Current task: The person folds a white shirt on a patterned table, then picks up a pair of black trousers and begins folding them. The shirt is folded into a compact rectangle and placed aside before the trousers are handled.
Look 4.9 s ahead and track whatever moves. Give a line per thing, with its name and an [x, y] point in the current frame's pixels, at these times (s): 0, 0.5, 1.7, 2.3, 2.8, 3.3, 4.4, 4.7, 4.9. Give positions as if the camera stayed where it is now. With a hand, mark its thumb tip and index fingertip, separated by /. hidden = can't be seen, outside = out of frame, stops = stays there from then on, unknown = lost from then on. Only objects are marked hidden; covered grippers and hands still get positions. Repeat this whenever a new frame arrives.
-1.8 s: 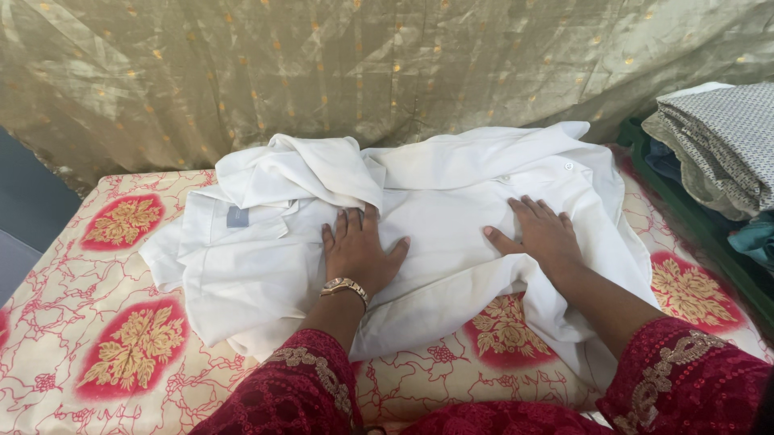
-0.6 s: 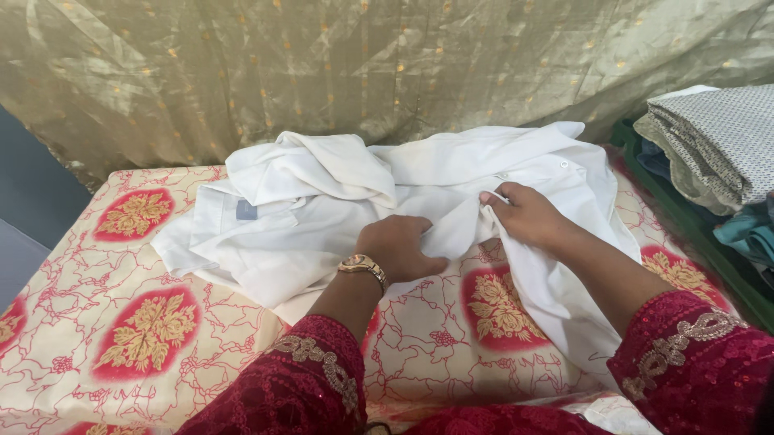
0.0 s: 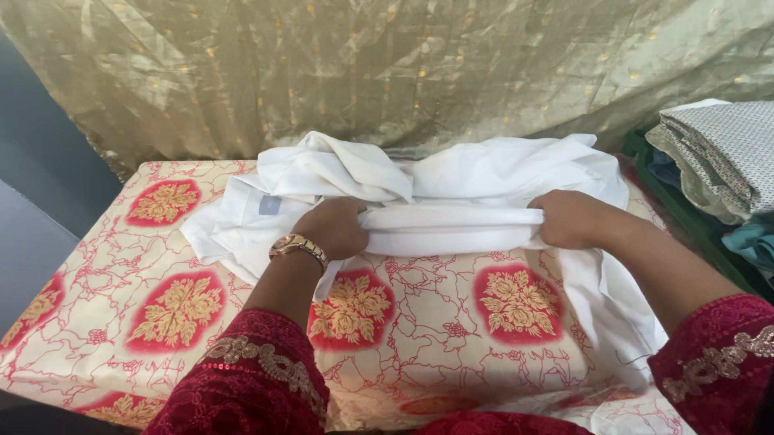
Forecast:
white shirt: [429, 208] [419, 204] [424, 224] [422, 228] [422, 229] [420, 232] [403, 223] [418, 239] [418, 238]
left hand: [358, 233]/[367, 212] [271, 213]/[270, 195] [234, 231]/[232, 207] [248, 201]/[264, 201] [271, 280]/[247, 252] [215, 231]/[204, 220] [265, 242]/[255, 209] [231, 250]/[230, 237] [208, 254]/[210, 233]
right hand: [549, 230]/[531, 214] [608, 231]/[589, 218] [559, 256]/[560, 244] [531, 212]/[564, 213] [471, 252]/[476, 217] [475, 240]/[489, 237] [398, 202]/[375, 210] [419, 208]/[414, 209] [467, 165]/[481, 155]

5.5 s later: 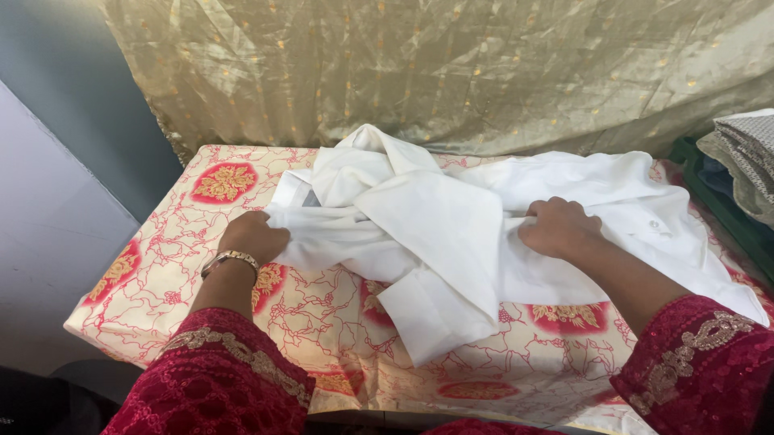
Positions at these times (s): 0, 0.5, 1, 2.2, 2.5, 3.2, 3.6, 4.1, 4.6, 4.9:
white shirt: [466, 232] [469, 233] [468, 232] [476, 234] [478, 237] [466, 234] [454, 246] [455, 243] [442, 237] [435, 235]
left hand: [284, 234]/[269, 222] [281, 226]/[269, 219] [295, 198]/[278, 202] [365, 251]/[341, 214] [305, 240]/[247, 257] [274, 229]/[264, 243] [265, 253]/[186, 255] [440, 227]/[439, 205] [509, 291]/[507, 249] [530, 311]/[532, 289]
right hand: [517, 237]/[530, 219] [528, 239]/[529, 207] [511, 219]/[526, 212] [574, 283]/[588, 252] [590, 313]/[588, 268] [636, 288]/[629, 269] [642, 302]/[628, 290] [633, 273]/[672, 232] [673, 260]/[680, 242] [673, 252]/[706, 264]

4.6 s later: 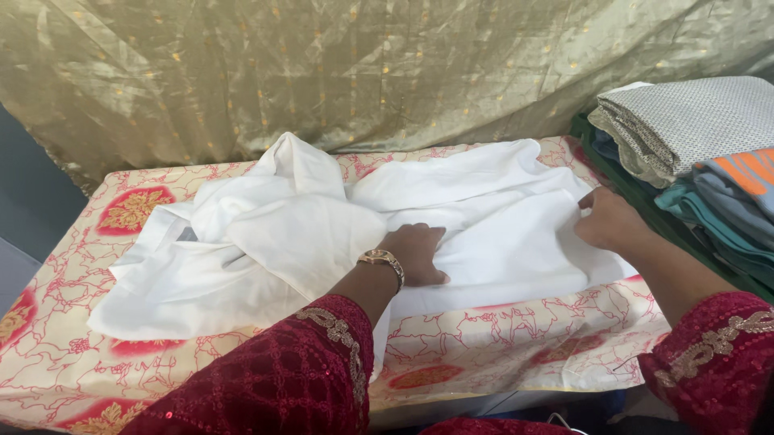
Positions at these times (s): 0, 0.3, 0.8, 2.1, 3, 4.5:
white shirt: [375, 236] [368, 235] [361, 245] [374, 236] [376, 240] [388, 245]
left hand: [441, 280]/[436, 239] [459, 296]/[460, 275] [453, 260]/[436, 225] [395, 145]/[383, 140] [469, 255]/[453, 234] [288, 232]/[300, 234]
right hand: [581, 229]/[586, 211] [581, 221]/[608, 228] [590, 219]/[622, 219] [565, 157]/[585, 152] [562, 230]/[576, 234] [418, 232]/[401, 244]

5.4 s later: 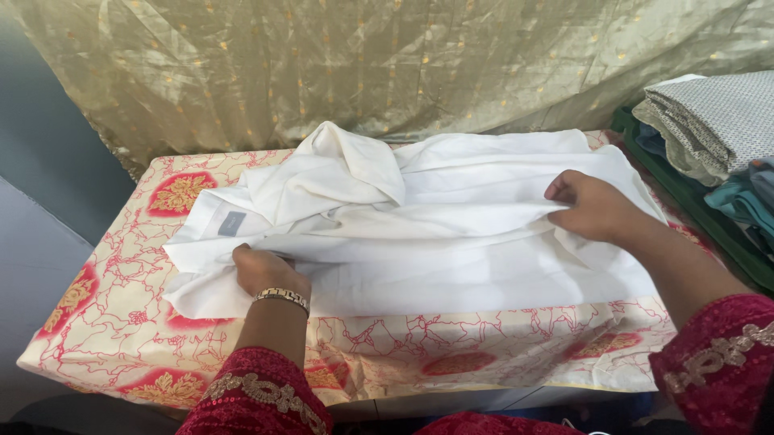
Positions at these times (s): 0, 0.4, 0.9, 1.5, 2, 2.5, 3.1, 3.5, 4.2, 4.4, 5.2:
left hand: [242, 247]/[260, 236] [247, 251]/[260, 249] [233, 254]/[249, 256] [239, 270]/[248, 267] [202, 284]/[215, 279] [258, 238]/[222, 220] [376, 218]/[356, 220] [317, 151]/[295, 125] [307, 127]/[293, 119] [270, 97]/[267, 99] [332, 150]/[323, 162]
right hand: [551, 218]/[552, 204] [543, 204]/[561, 196] [570, 226]/[608, 238] [588, 213]/[635, 207] [524, 229]/[540, 203] [506, 237]/[525, 202] [501, 211]/[515, 204] [514, 143]/[519, 131] [521, 126]/[535, 117] [542, 109]/[554, 106] [530, 131]/[546, 127]

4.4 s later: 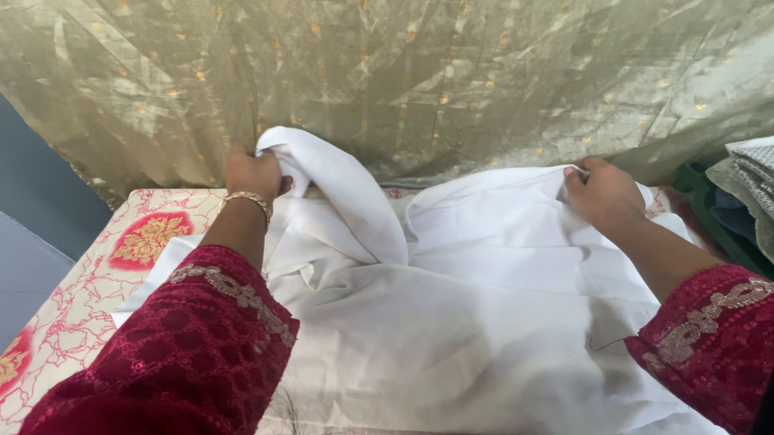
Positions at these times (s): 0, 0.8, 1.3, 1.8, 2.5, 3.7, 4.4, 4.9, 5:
white shirt: [423, 296] [423, 293] [422, 282] [417, 308] [427, 319] [430, 318] stops
left hand: [268, 154]/[266, 155] [328, 212]/[320, 221] [221, 162]/[253, 148] [196, 219]/[221, 189] [226, 277]/[228, 275] [273, 274]/[283, 265] [250, 271]/[261, 260] [273, 250]/[277, 253] [265, 240]/[272, 241]
right hand: [568, 174]/[582, 170] [554, 198]/[573, 192] [567, 196]/[587, 183] [637, 267]/[630, 248] [628, 340]/[614, 328] [555, 276]/[530, 254] [582, 279]/[568, 261] [543, 295]/[597, 279] [562, 295]/[596, 278]

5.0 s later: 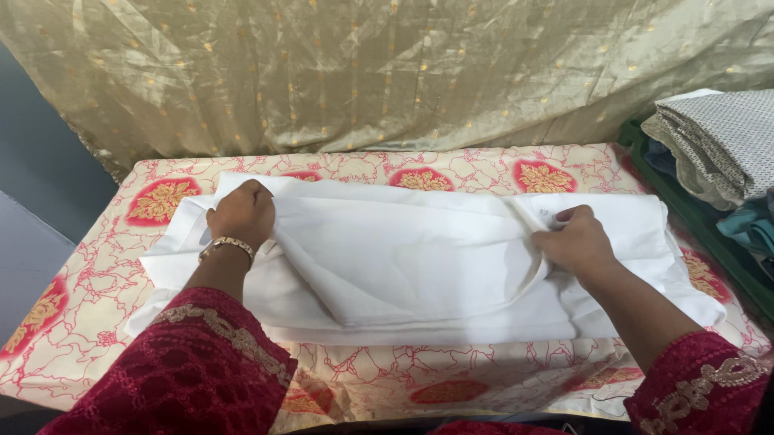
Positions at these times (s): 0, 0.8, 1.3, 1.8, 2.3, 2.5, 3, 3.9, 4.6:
white shirt: [423, 262] [417, 265] [418, 264] [419, 265] [418, 265] [419, 264] [414, 265] [423, 268] [399, 271]
left hand: [261, 195]/[266, 197] [260, 218]/[239, 203] [298, 215]/[250, 230] [274, 237]/[251, 229] [260, 228]/[235, 243] [251, 216]/[253, 230] [256, 208]/[260, 216] [433, 241]/[406, 205] [504, 257]/[472, 208]
right hand: [536, 234]/[565, 220] [598, 237]/[605, 236] [603, 239]/[625, 234] [592, 246]/[634, 233] [602, 229]/[622, 222] [611, 233]/[626, 229] [624, 229]/[634, 231] [496, 246]/[513, 212] [611, 248]/[649, 271]

